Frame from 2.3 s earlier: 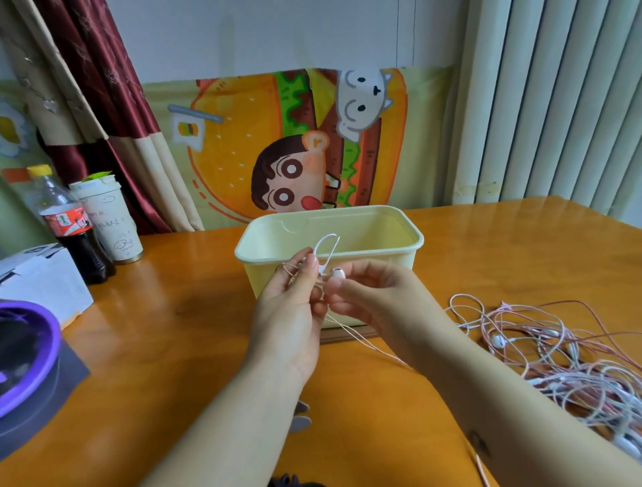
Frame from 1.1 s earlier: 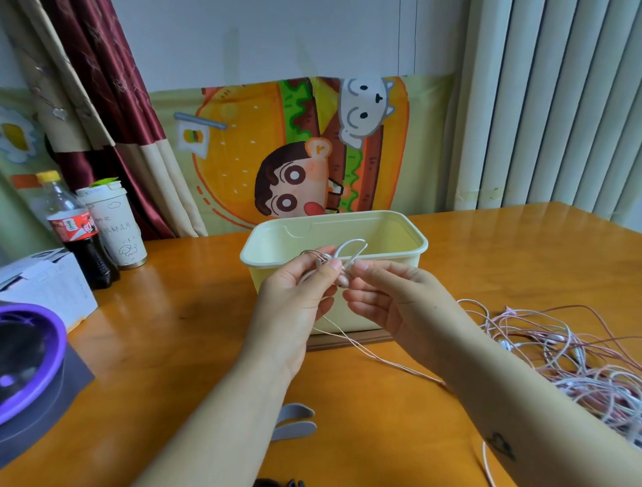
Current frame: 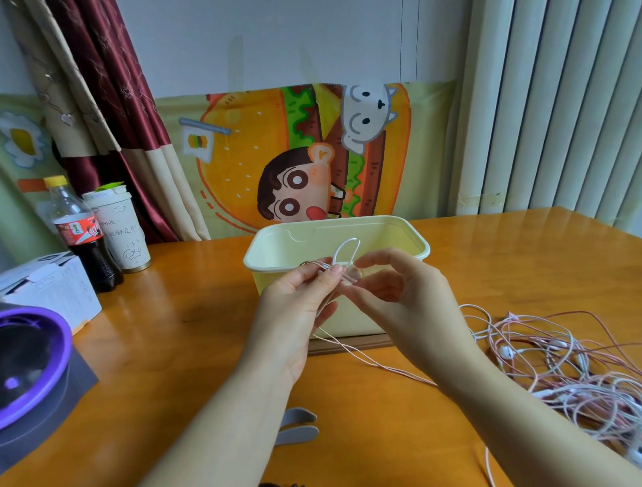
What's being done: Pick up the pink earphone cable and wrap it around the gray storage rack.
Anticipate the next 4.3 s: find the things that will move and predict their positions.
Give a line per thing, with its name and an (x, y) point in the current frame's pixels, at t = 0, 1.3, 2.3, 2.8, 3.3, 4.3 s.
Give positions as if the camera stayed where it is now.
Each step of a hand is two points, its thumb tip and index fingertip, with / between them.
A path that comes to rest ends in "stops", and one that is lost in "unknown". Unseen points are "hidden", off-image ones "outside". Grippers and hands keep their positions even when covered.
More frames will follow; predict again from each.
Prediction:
pink earphone cable: (347, 275) (349, 283) (373, 360) (372, 369) (375, 370) (326, 283)
gray cable storage rack: (338, 269) (345, 266) (383, 342) (384, 351) (387, 351) (327, 262)
left hand: (336, 264)/(342, 257) (343, 268)/(349, 257) (391, 352)/(363, 317) (387, 362)/(352, 317) (391, 362)/(360, 322) (317, 269)/(337, 255)
right hand: (340, 283)/(351, 268) (346, 289)/(344, 265) (380, 284)/(342, 291) (374, 304)/(370, 331) (367, 302)/(369, 328) (332, 285)/(333, 327)

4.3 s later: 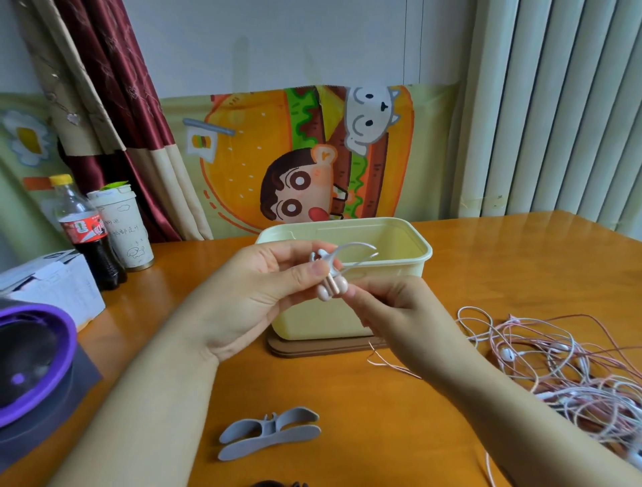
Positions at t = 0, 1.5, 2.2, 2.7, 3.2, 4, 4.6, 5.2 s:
pink earphone cable: (330, 283) (356, 267) (354, 275) (354, 280) (355, 283) (352, 253) (370, 295) (377, 260)
gray cable storage rack: (331, 263) (348, 260) (348, 260) (345, 269) (343, 276) (339, 256) (357, 288) (363, 260)
left hand: (321, 270)/(342, 256) (347, 254)/(351, 238) (351, 263)/(355, 247) (350, 266)/(355, 256) (348, 278)/(349, 263) (337, 256)/(350, 250) (373, 290)/(374, 283) (366, 263)/(372, 249)
right hand: (336, 286)/(337, 327) (356, 281)/(362, 261) (355, 284)/(361, 267) (350, 291)/(356, 269) (356, 290)/(350, 267) (362, 285)/(350, 271) (384, 246)/(391, 272) (364, 266)/(376, 306)

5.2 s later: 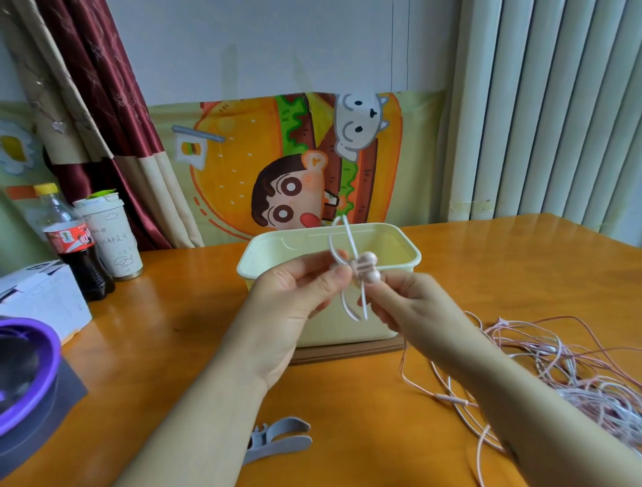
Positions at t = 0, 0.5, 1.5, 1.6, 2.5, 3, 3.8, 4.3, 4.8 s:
pink earphone cable: (364, 267) (333, 268) (323, 256) (321, 259) (385, 310) (376, 273) (327, 270) (366, 305) (382, 308)
gray cable storage rack: (350, 268) (322, 272) (316, 265) (313, 267) (371, 306) (360, 271) (316, 276) (353, 299) (370, 301)
left hand: (353, 272)/(360, 256) (327, 266)/(336, 266) (315, 264)/(326, 255) (311, 264)/(324, 255) (380, 311)/(375, 290) (368, 280)/(372, 257) (315, 273)/(318, 263) (360, 296)/(362, 283) (371, 303)/(383, 280)
right hand: (352, 274)/(365, 313) (344, 327)/(347, 343) (346, 332)/(352, 351) (341, 331)/(348, 352) (390, 253)/(388, 267) (358, 281)/(357, 300) (347, 322)/(332, 322) (371, 273)/(367, 279) (392, 253)/(389, 268)

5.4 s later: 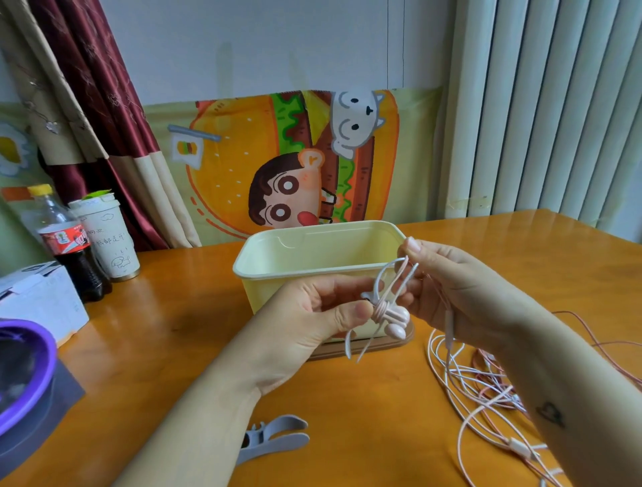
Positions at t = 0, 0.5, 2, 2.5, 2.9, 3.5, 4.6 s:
pink earphone cable: (388, 314) (367, 275) (391, 309) (390, 320) (391, 320) (323, 247) (399, 343)
gray cable storage rack: (377, 306) (354, 274) (379, 306) (378, 316) (380, 316) (313, 250) (388, 338)
left hand: (377, 303)/(390, 286) (353, 277)/(359, 259) (376, 310)/(382, 287) (374, 316)/(383, 295) (372, 315)/(389, 294) (308, 254)/(315, 239) (394, 337)/(398, 312)
right hand: (405, 244)/(396, 269) (348, 282)/(352, 307) (388, 240)/(387, 251) (390, 248)/(391, 260) (393, 247)/(392, 267) (335, 291)/(319, 304) (373, 247)/(400, 263)

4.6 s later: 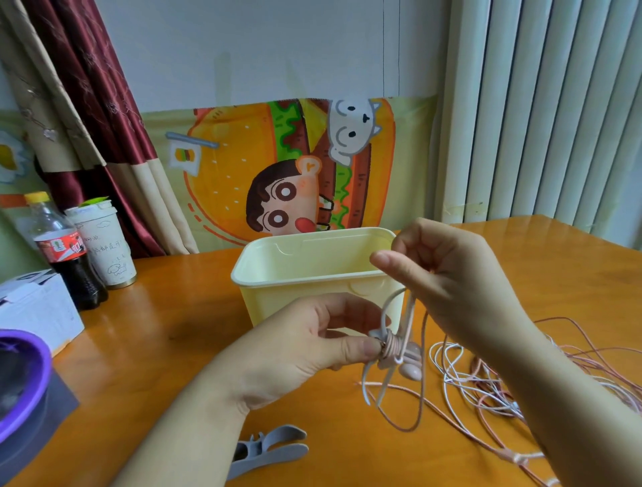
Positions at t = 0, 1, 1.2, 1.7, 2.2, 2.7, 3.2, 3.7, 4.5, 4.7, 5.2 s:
pink earphone cable: (398, 352) (416, 335) (336, 247) (330, 269) (378, 345) (360, 283) (260, 230) (323, 247) (355, 292) (377, 318) (386, 326)
gray cable storage rack: (387, 346) (398, 327) (327, 251) (320, 271) (368, 338) (349, 285) (252, 236) (314, 253) (346, 292) (367, 314) (375, 321)
left hand: (393, 346)/(397, 321) (407, 350)/(408, 304) (323, 257)/(339, 236) (320, 272)/(322, 256) (361, 340)/(367, 317) (349, 292)/(357, 263) (253, 241)/(261, 220) (310, 258)/(323, 237) (357, 286)/(352, 273) (369, 314)/(373, 297) (369, 323)/(379, 303)
right hand: (372, 256)/(398, 272) (369, 246)/(389, 289) (357, 271)/(350, 323) (347, 292)/(342, 312) (379, 301)/(391, 294) (349, 288)/(345, 324) (379, 302)/(381, 329) (332, 299)/(335, 247) (362, 267)/(360, 292) (370, 279)/(382, 281) (388, 262)/(389, 267)

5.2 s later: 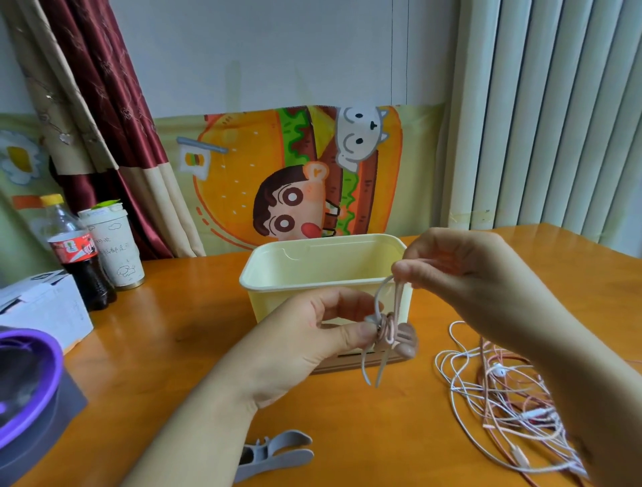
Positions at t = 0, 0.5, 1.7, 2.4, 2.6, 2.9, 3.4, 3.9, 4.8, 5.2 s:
pink earphone cable: (394, 333) (358, 266) (397, 338) (330, 270) (331, 271) (353, 292) (393, 343) (350, 270) (366, 300) (401, 328)
gray cable storage rack: (383, 328) (350, 271) (388, 333) (322, 274) (324, 276) (345, 294) (383, 340) (343, 275) (357, 299) (390, 325)
left hand: (377, 330)/(387, 310) (342, 278)/(353, 257) (385, 339)/(391, 314) (320, 274)/(319, 260) (321, 279)/(323, 261) (348, 292)/(343, 277) (377, 341)/(383, 319) (339, 285)/(348, 259) (365, 297)/(357, 283) (391, 329)/(394, 306)
right hand: (397, 270)/(398, 275) (347, 293)/(348, 321) (404, 262)/(410, 282) (350, 318)/(337, 322) (361, 310)/(349, 312) (374, 282)/(368, 293) (388, 275)/(404, 288) (353, 291)/(353, 324) (375, 273)/(389, 296) (386, 257)/(401, 277)

